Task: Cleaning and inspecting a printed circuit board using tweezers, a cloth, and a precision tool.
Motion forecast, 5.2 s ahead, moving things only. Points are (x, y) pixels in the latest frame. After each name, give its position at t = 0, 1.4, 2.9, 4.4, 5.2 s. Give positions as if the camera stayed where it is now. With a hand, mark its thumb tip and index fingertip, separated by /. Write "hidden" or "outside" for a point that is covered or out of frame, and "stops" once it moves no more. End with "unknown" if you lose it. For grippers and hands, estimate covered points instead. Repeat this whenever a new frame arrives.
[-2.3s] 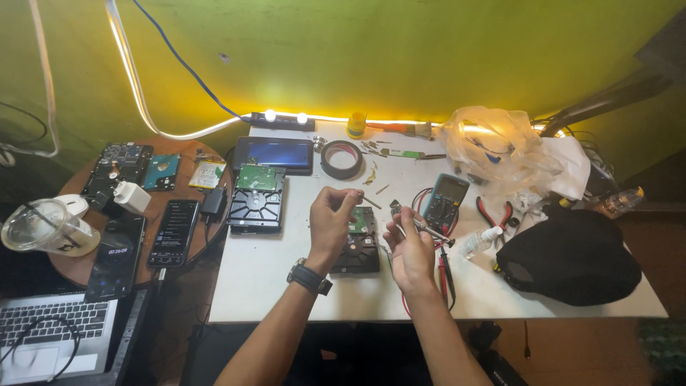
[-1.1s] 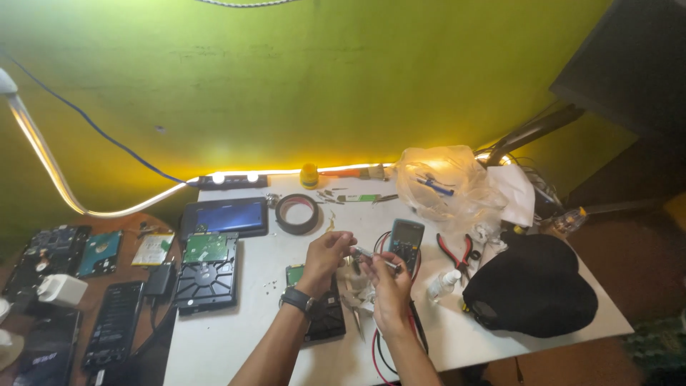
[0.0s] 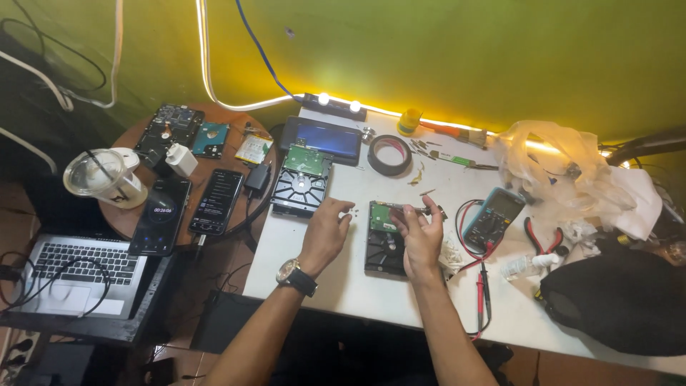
silver precision screwdriver: (418, 211) (422, 220) (447, 227) (456, 216) (422, 230)
left hand: (347, 217)/(351, 205) (392, 225)/(389, 221) (429, 227)/(429, 222) (386, 218)/(385, 211) (378, 223)/(383, 213)
right hand: (407, 208)/(427, 199) (424, 222)/(457, 200) (445, 234)/(458, 217) (470, 216)/(461, 210) (420, 230)/(430, 228)

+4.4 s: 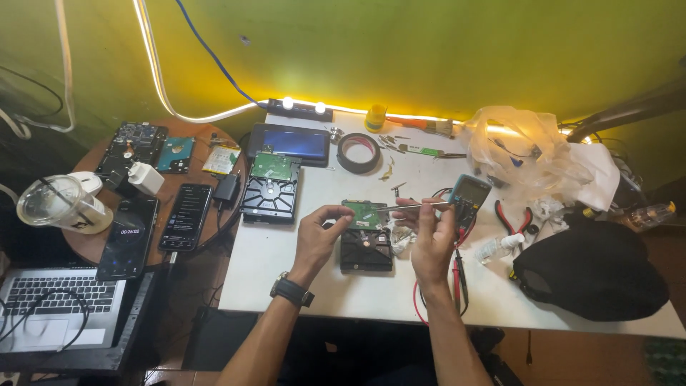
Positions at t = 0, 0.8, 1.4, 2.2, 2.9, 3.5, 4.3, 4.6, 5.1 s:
silver precision screwdriver: (418, 207) (389, 224) (376, 234) (377, 231) (377, 226) (364, 221) (381, 224) (380, 230) (376, 236)
left hand: (351, 216)/(351, 209) (345, 221)/(349, 211) (334, 232)/(337, 224) (337, 233)/(339, 227) (335, 232)/(339, 226) stops
right hand: (430, 205)/(423, 200) (386, 224)/(397, 221) (377, 238)/(387, 234) (378, 228)/(390, 224) (378, 224)/(391, 220) (357, 227)/(362, 217) (380, 225)/(391, 219) (381, 231)/(393, 226) (379, 236)/(387, 234)

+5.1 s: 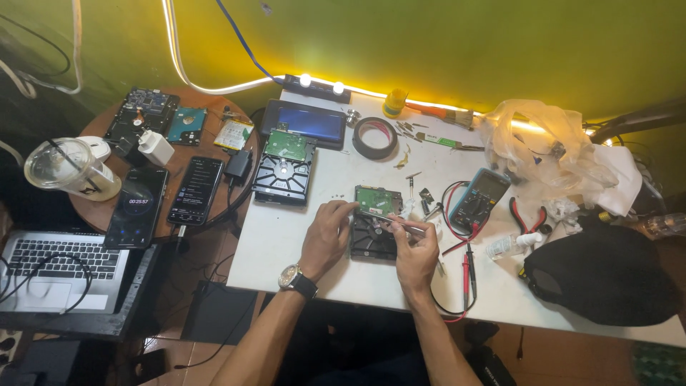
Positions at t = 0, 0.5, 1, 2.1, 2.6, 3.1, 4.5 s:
silver precision screwdriver: (392, 223) (388, 225) (392, 227) (388, 222) (371, 209) (358, 203) (426, 213)
left hand: (345, 218)/(357, 206) (345, 219)/(354, 206) (347, 221)/(358, 210) (346, 217)/(353, 206) (322, 207)/(328, 201) (318, 205)/(324, 201) (347, 221)/(361, 210)
right hand: (395, 223)/(404, 222) (387, 227)/(397, 228) (393, 230)/(402, 228) (390, 224)/(399, 223) (372, 208)/(377, 207) (357, 203)/(362, 202) (427, 213)/(447, 210)

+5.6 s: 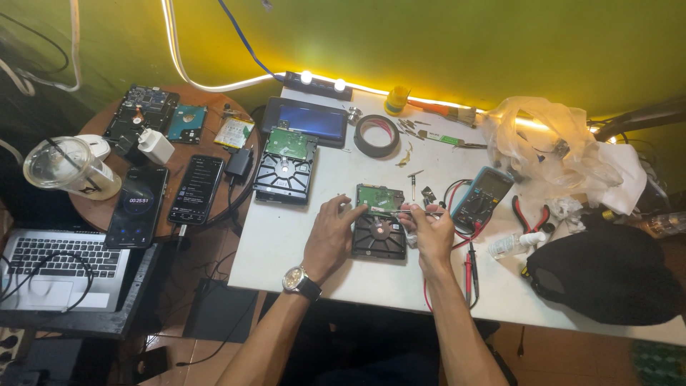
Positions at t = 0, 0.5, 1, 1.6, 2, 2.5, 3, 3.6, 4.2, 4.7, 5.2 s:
silver precision screwdriver: (418, 214) (417, 215) (374, 200) (364, 200) (364, 200) (398, 201) (428, 218) (427, 226) (431, 228) (433, 228) (437, 228)
left hand: (345, 221)/(364, 207) (346, 221)/(364, 206) (326, 210)/(332, 195) (325, 209)/(331, 195) (326, 210)/(332, 196) (333, 213)/(341, 201) (361, 217)/(364, 206) (389, 226)/(390, 214) stops
right hand: (414, 206)/(428, 206) (421, 207)/(435, 208) (374, 202)/(385, 195) (363, 199)/(371, 196) (362, 199)/(368, 195) (386, 200)/(397, 196) (432, 220)/(446, 219) (429, 227)/(446, 228) stops

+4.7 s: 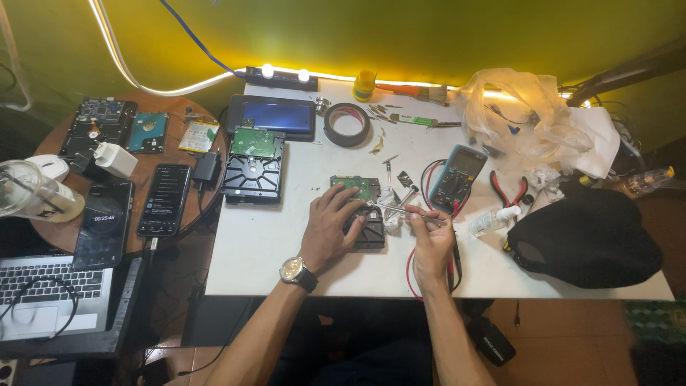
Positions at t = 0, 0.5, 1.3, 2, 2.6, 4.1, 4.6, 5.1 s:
silver precision screwdriver: (409, 213) (412, 213) (385, 201) (331, 187) (370, 184) (402, 185) stops
left hand: (363, 218)/(364, 204) (363, 217)/(364, 204) (308, 198)/(311, 187) (296, 201)/(302, 185) (313, 201)/(319, 185) (353, 214)/(356, 202) stops
right hand: (412, 214)/(429, 213) (408, 213)/(425, 210) (374, 203)/(386, 198) (331, 189)/(336, 183) (360, 186)/(372, 181) (396, 181)/(406, 183) (398, 182)/(410, 182) (400, 191)/(414, 185)

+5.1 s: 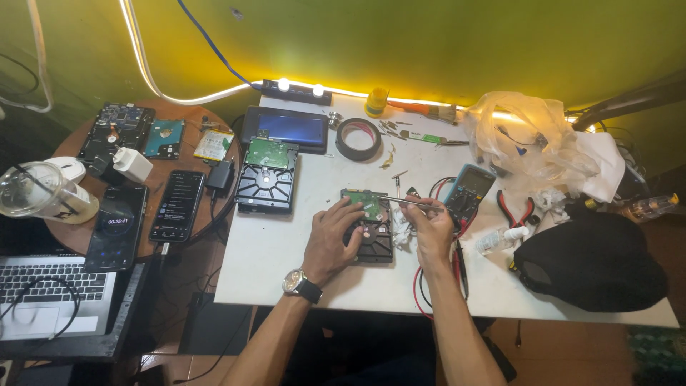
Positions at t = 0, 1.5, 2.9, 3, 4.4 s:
silver precision screwdriver: (411, 203) (412, 214) (412, 214) (411, 212) (409, 219)
right hand: (409, 206)/(422, 201) (408, 217)/(421, 210) (414, 218)/(426, 215) (411, 215)/(423, 213) (407, 222)/(420, 219)

